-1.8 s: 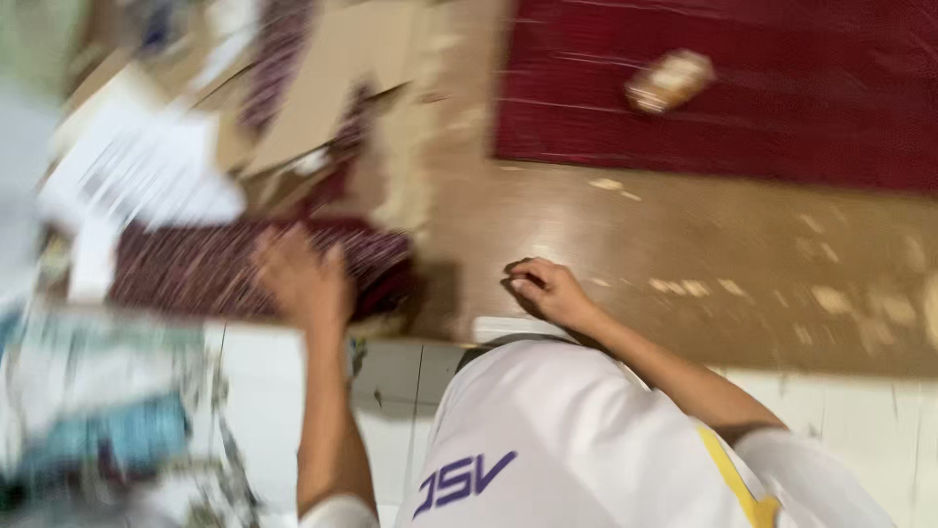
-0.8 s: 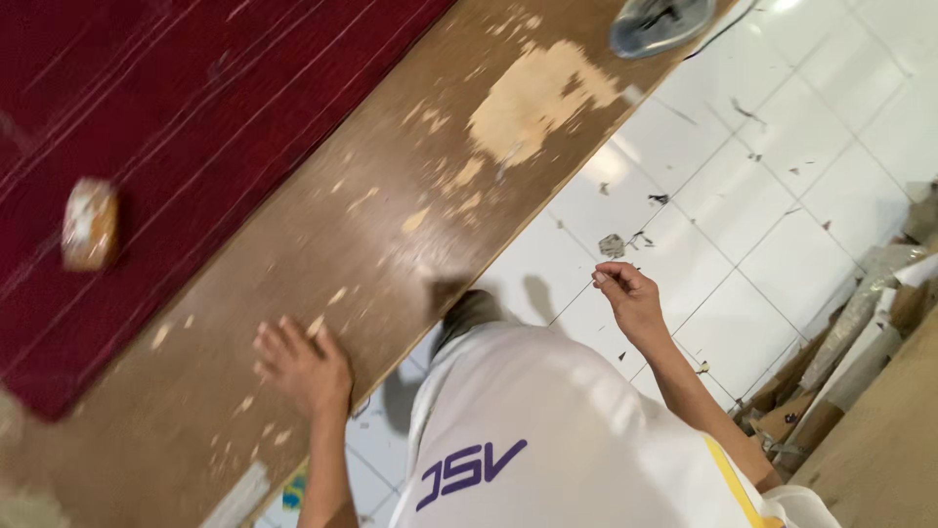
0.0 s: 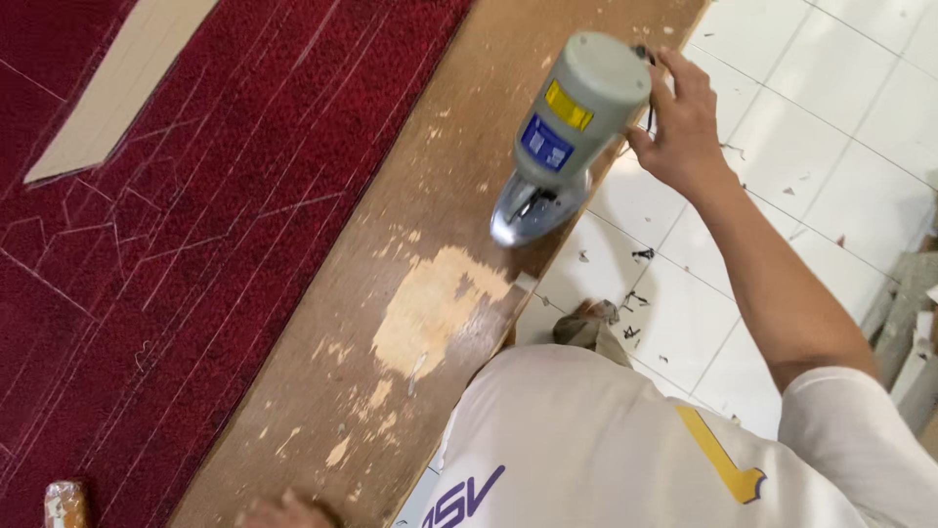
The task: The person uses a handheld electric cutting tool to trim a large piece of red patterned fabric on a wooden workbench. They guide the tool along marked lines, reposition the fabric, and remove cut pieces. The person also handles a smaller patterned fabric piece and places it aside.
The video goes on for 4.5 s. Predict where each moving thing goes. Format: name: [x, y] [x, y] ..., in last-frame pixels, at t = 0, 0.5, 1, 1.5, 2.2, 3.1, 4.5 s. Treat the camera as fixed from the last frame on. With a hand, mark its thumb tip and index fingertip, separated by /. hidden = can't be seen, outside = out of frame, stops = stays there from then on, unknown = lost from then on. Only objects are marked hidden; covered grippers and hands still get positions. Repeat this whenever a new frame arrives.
grey electric fabric cutter: [569, 129] [515, 189] [526, 123] outside outside outside outside
left hand: [287, 480]/[245, 489] [428, 340]/[388, 345] [416, 345]/[380, 352] [445, 47]/[405, 40] outside outside outside
right hand: [629, 131]/[639, 76] [606, 132]/[590, 116] [610, 56]/[599, 40] outside outside outside outside

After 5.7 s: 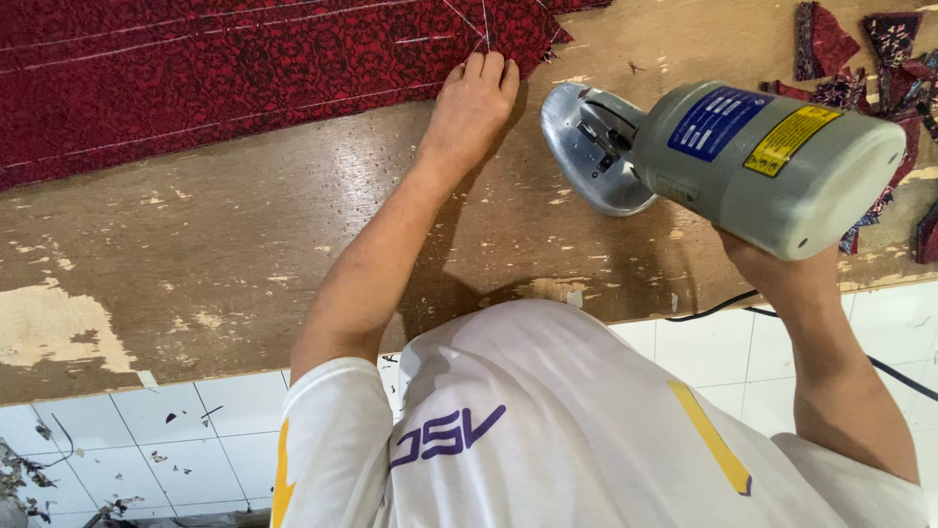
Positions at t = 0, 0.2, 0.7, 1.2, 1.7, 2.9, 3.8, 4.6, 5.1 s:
grey electric fabric cutter: [733, 161] [737, 142] [703, 75] [765, 104] [776, 121] [759, 124] [759, 124] [751, 121] [703, 91]
large red patterned fabric: [249, 73] [255, 75] [233, 79] [212, 79] [227, 54] [170, 50] [256, 65] [256, 65] [251, 81]
left hand: [489, 100]/[506, 59] [483, 83]/[497, 49] [477, 70]/[489, 34] [442, 25]/[464, 12] [462, 103]/[486, 77] outside/[451, 2] [463, 82]/[466, 67] [493, 122]/[496, 99] [503, 118]/[494, 106]
right hand: [712, 210]/[726, 189] [717, 190]/[731, 165] [708, 122]/[714, 93] [783, 130]/[782, 89] [778, 151]/[800, 109] [521, 195]/[516, 169] [643, 229]/[651, 230] [764, 162]/[780, 119] [736, 130]/[744, 89]

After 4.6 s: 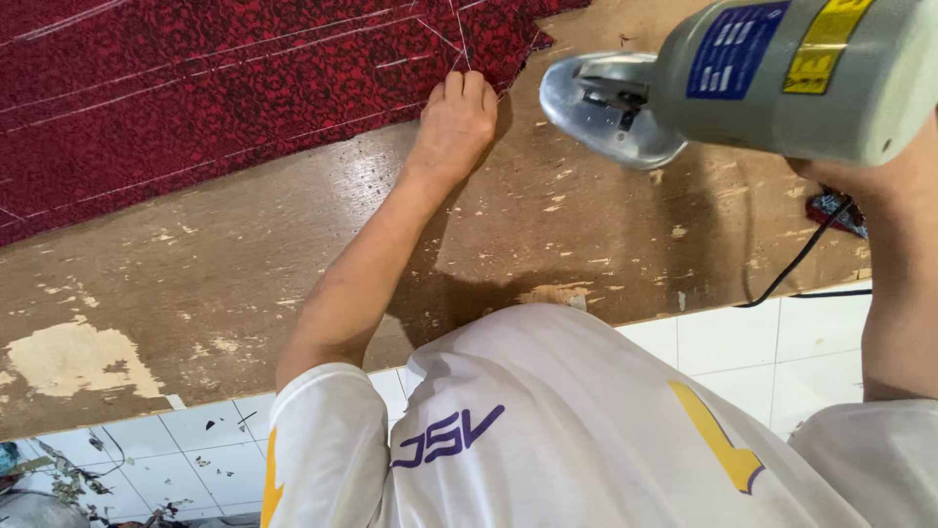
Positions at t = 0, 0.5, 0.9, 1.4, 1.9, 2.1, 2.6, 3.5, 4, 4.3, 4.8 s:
grey electric fabric cutter: [747, 81] [692, 54] [691, 43] [669, 48] [677, 44] [666, 51] [628, 54] [605, 37] [572, 42] [572, 33] [553, 40]
large red patterned fabric: [234, 91] [223, 101] [240, 110] [247, 112] [237, 122] [235, 123] [230, 127] [218, 141] stops
left hand: [480, 111]/[480, 87] [488, 106]/[479, 95] [486, 137]/[479, 105] [439, 77]/[427, 27] [448, 101]/[438, 43] [453, 105]/[437, 41] [458, 111]/[439, 41] [424, 105]/[404, 57] [422, 104]/[404, 56] [393, 98]/[380, 58] [394, 102]/[379, 62]
right hand: [767, 123]/[779, 76] [733, 93]/[736, 47] [730, 76]/[727, 30] [711, 80]/[715, 31] [723, 61]/[710, 31] [712, 70]/[702, 28] [677, 96]/[674, 30] [653, 59]/outside [614, 78]/[585, 18] [616, 73]/[593, 1] [609, 71]/[583, 13]

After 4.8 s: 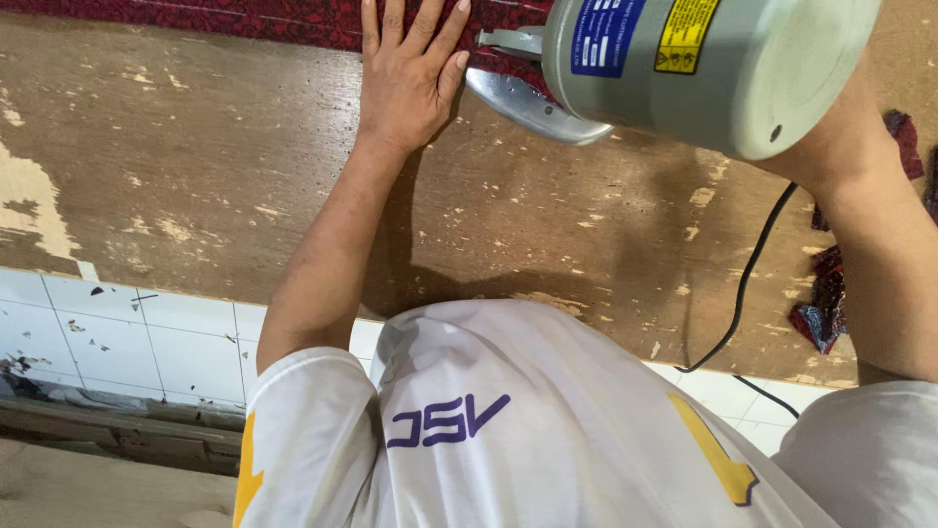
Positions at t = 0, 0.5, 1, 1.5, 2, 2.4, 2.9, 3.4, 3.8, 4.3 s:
grey electric fabric cutter: [667, 66] [802, 195] [826, 252] [807, 255] [792, 252] [784, 240] [791, 246] [777, 242] [777, 249] [769, 254]
large red patterned fabric: [271, 21] [340, 23] [340, 23] [340, 23] [340, 23] [340, 23] [279, 13] outside outside outside
left hand: [465, 48]/outside [453, 55]/[453, 4] [441, 54]/[440, 4] [494, 107]/[495, 70] [492, 107]/[498, 71] [501, 102]/[499, 63] [510, 92]/[541, 59] [525, 38]/[525, 1] [513, 49]/[525, 17] [531, 119]/[539, 88]
right hand: [700, 120]/[712, 55] [767, 275]/[793, 244] [715, 296]/[736, 286] [714, 292]/[729, 288] [710, 290]/[717, 281] [709, 282]/[724, 267] [710, 288]/[725, 272] [709, 287]/[725, 265] [706, 292]/[720, 268] [701, 292]/[715, 282]

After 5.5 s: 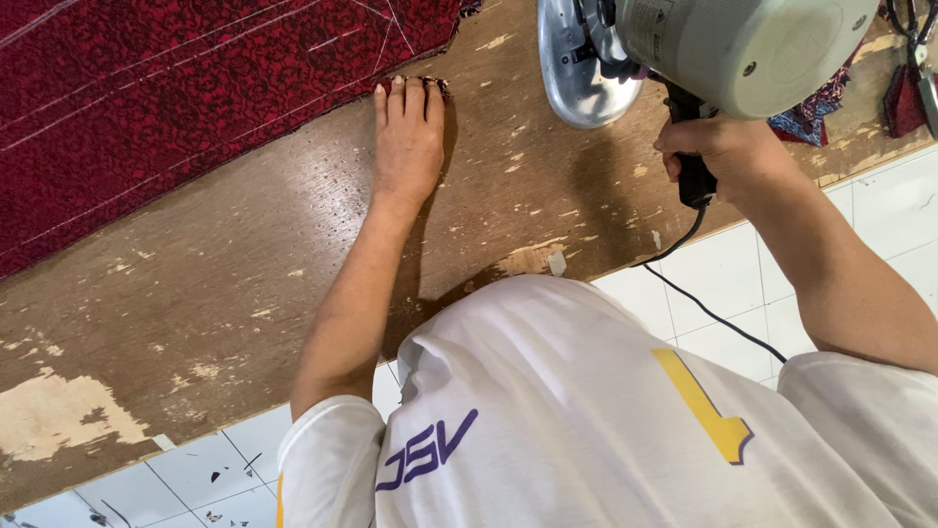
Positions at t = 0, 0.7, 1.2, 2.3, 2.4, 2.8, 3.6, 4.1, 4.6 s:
grey electric fabric cutter: [703, 56] [710, 31] [691, 44] outside outside outside outside outside outside
large red patterned fabric: [198, 91] [198, 91] [198, 91] [198, 91] [198, 91] [198, 91] [158, 115] [164, 120] [167, 115]
left hand: [431, 120]/[430, 81] [431, 109]/[429, 76] [427, 102]/[429, 71] [413, 93]/[408, 72] [414, 93]/[408, 74] [431, 98]/[423, 71] [366, 95]/[346, 69] [377, 101]/[368, 68] [378, 92]/[369, 61]
right hand: [660, 139]/[667, 134] [675, 123]/[689, 104] [683, 108]/[687, 82] [635, 39]/[618, 1] [635, 36]/outside [614, 7]/outside [576, 7]/outside outside outside

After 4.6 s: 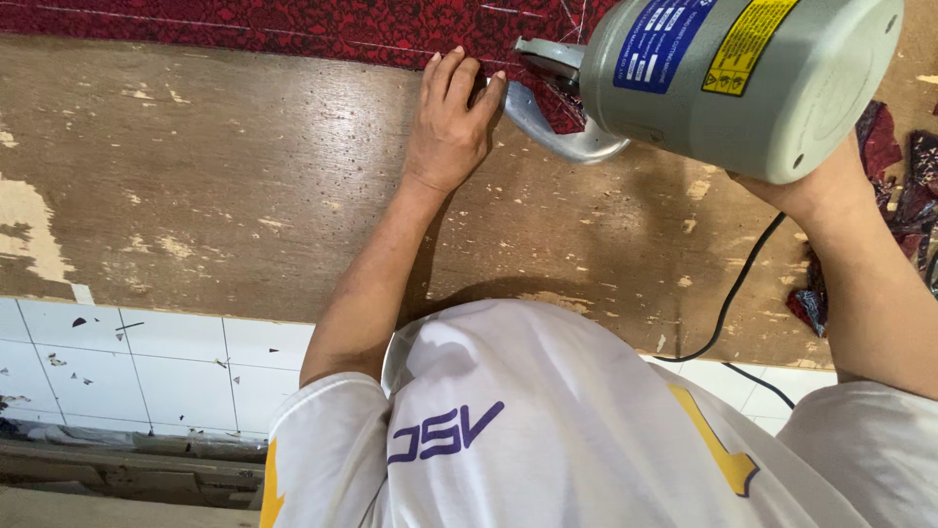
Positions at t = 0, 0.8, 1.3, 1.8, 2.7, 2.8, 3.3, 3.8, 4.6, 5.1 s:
grey electric fabric cutter: [701, 81] [690, 56] [676, 39] [657, 25] [596, 1] outside outside outside outside outside
large red patterned fabric: [293, 26] [321, 27] [426, 18] [423, 11] outside outside outside outside outside outside
left hand: [489, 101]/[500, 72] [495, 103]/[501, 68] [430, 51]/[418, 34] [437, 46]/[422, 33] [367, 21]/outside [370, 21]/outside [344, 16]/outside [300, 11]/outside outside [237, 6]/outside
right hand: [721, 145]/[728, 102] [705, 98]/[707, 37] [687, 89]/[689, 12] [671, 79]/[664, 2] [617, 55]/outside [599, 54]/outside [550, 44]/outside [513, 41]/outside [483, 48]/outside [443, 31]/outside

